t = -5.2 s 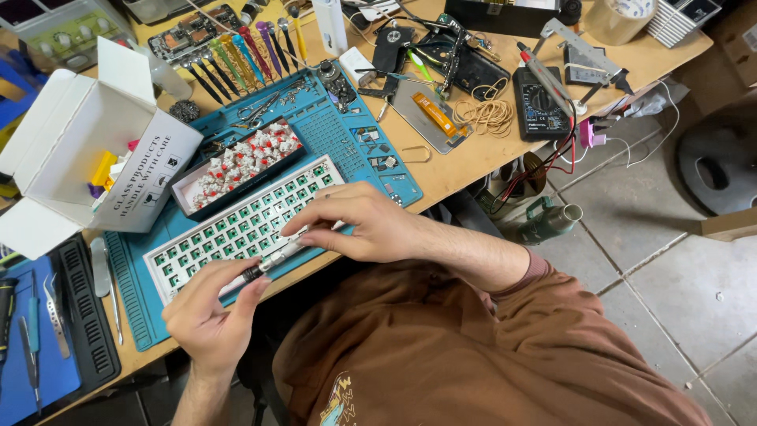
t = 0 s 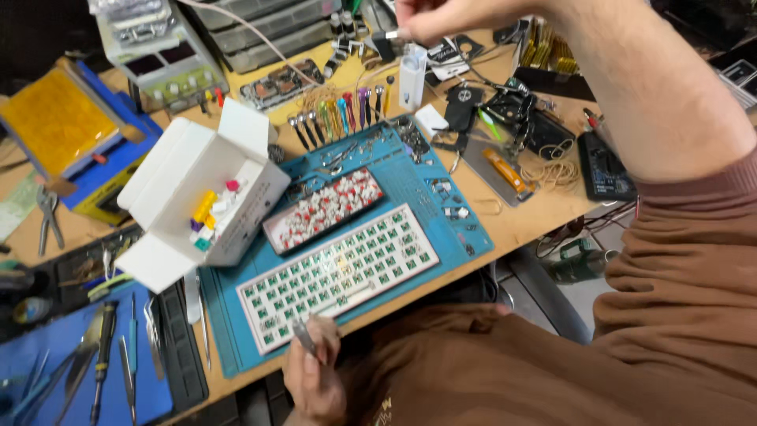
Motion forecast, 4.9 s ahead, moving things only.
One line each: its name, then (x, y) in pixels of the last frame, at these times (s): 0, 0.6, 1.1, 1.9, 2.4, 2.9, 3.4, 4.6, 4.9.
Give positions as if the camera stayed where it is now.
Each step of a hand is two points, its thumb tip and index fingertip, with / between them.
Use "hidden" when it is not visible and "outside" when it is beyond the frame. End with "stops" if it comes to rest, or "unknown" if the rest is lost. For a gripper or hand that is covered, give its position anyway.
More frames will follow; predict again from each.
silver precision screwdriver: (304, 337) (340, 318) (327, 341) (337, 366) (377, 410) (391, 367) (356, 325) (421, 320) (427, 323)
black screwdriver bit holder: hidden (412, 342) (413, 342) (416, 354) (418, 361) (419, 348) (412, 320) (515, 217) (515, 217)
left hand: (309, 352)/(324, 358) (408, 358)/(368, 361) (416, 358)/(376, 370) (416, 369)/(381, 395) (425, 369)/(399, 421) (421, 357)/(409, 376) (421, 333)/(386, 355) (417, 339)/(429, 350) (421, 342)/(433, 352)

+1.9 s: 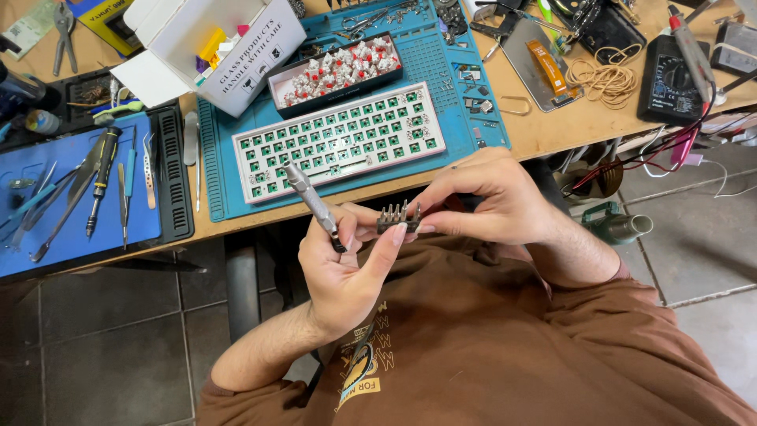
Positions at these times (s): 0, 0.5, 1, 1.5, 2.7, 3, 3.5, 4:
silver precision screwdriver: (313, 205) (344, 250) (369, 219) (344, 183) (413, 192) (418, 194) (421, 173) (384, 136)
black screwdriver bit holder: (399, 221) (398, 225) (404, 218) (404, 195) (546, 122) stops
left hand: (394, 228)/(353, 244) (402, 224)/(364, 266) (401, 218)/(385, 231) (410, 207)/(369, 220) (403, 207)/(415, 226) (406, 209)/(417, 227) (411, 203)/(421, 207) (354, 156)/(354, 135)
right hand: (414, 224)/(416, 216) (412, 220)/(414, 217) (441, 198)/(445, 198) (418, 189)/(417, 190) (442, 155)/(443, 148) (441, 165)/(445, 160) (409, 194)/(400, 179) (365, 150)/(384, 130)

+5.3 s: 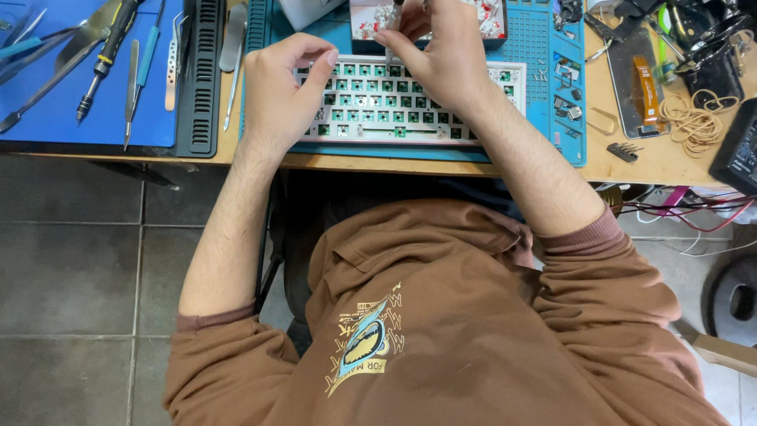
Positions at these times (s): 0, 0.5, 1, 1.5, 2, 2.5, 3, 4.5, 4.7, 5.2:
silver precision screwdriver: (393, 26) (395, 24) (395, 26) (391, 30) (394, 30) (397, 39) (405, 99) (452, 113) (418, 150) (460, 188)
small metal screwdriver bit: hidden hidden hidden hidden hidden (387, 72) (391, 132) (412, 95) hidden hidden
left hand: (331, 52)/(335, 53) (331, 54)/(335, 55) (332, 55)/(337, 56) (332, 54)/(337, 56) (333, 53)/(338, 55) (333, 57)/(336, 57) (333, 57)/(337, 60) (389, 96)/(400, 83) (395, 118)/(387, 106) (446, 183)/(443, 197)
right hand: (376, 31)/(396, 18) (377, 33)/(401, 20) (367, 41)/(401, 19) (377, 47)/(396, 17) (383, 31)/(401, 15) (391, 41)/(410, 14) (395, 104)/(419, 67) (447, 116)/(497, 110) (422, 161)/(437, 170) (486, 207)/(488, 182)

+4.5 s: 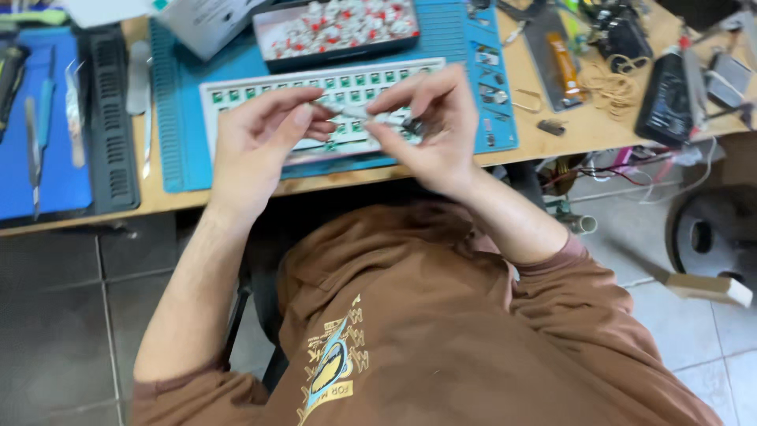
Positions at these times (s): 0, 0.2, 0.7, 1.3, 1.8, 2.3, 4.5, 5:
silver precision screwdriver: (376, 118) (354, 158) (403, 189) (414, 220) (413, 216) (412, 216) hidden (299, 155)
left hand: (309, 111)/(321, 95) (325, 131)/(316, 119) (389, 187)/(391, 200) (431, 241)/(425, 221) (429, 236)/(424, 216) (427, 235)/(426, 217) unknown
right hand: (369, 123)/(415, 110) (358, 170)/(375, 176) (430, 204)/(428, 179) (534, 147)/(535, 143) (562, 116)/(558, 114) (555, 121)/(555, 121) outside unknown

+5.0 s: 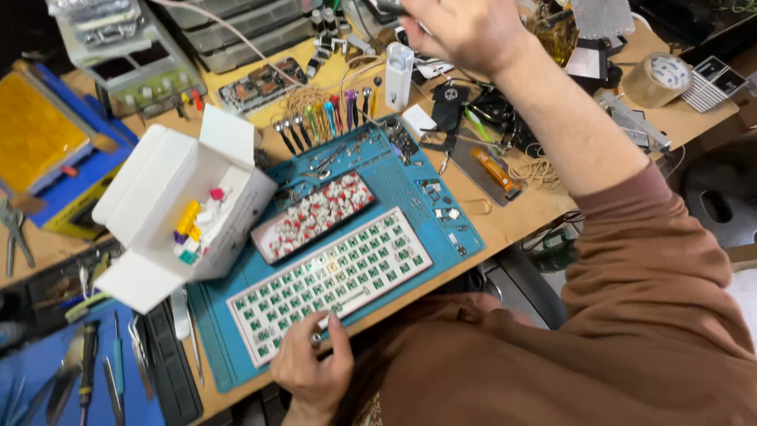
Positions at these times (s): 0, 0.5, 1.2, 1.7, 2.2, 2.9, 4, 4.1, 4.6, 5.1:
silver precision screwdriver: (317, 336) (373, 383) (389, 406) outside outside outside (401, 338) (408, 330) (440, 340) (442, 341)
black screwdriver bit holder: hidden (428, 374) (438, 380) (453, 407) outside (448, 396) (515, 219) (511, 225) stops
small metal screwdriver bit: hidden hidden hidden hidden hidden hidden hidden hidden (465, 322) (447, 323)
left hand: (330, 316)/(323, 313) (419, 367)/(403, 328) (433, 375)/(429, 371) (444, 393)/(445, 379) (451, 423)/(459, 399) (429, 387)/(430, 372) (418, 332)/(427, 328) (416, 332)/(429, 318) (444, 342)/(459, 329) (444, 345)/(453, 346)

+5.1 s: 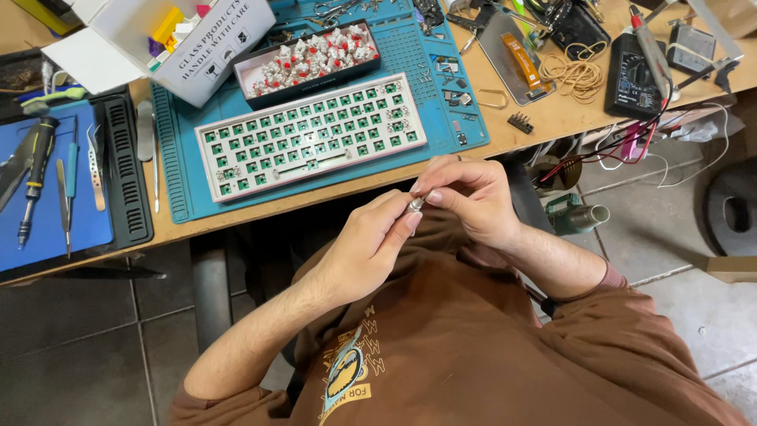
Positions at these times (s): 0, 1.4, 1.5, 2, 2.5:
silver precision screwdriver: (413, 208) (244, 97) (245, 98) (240, 103) (247, 110)
small metal screwdriver bit: (422, 196) hidden hidden (249, 131) hidden
left hand: (413, 211)/(423, 218) (259, 112)/(258, 106) (258, 115)/(258, 109) (169, 88)/(173, 81) (247, 123)/(250, 103)
right hand: (427, 194)/(424, 193) (231, 91)/(227, 67) (231, 92)/(228, 68) (223, 97)/(222, 74) (225, 108)/(225, 83)

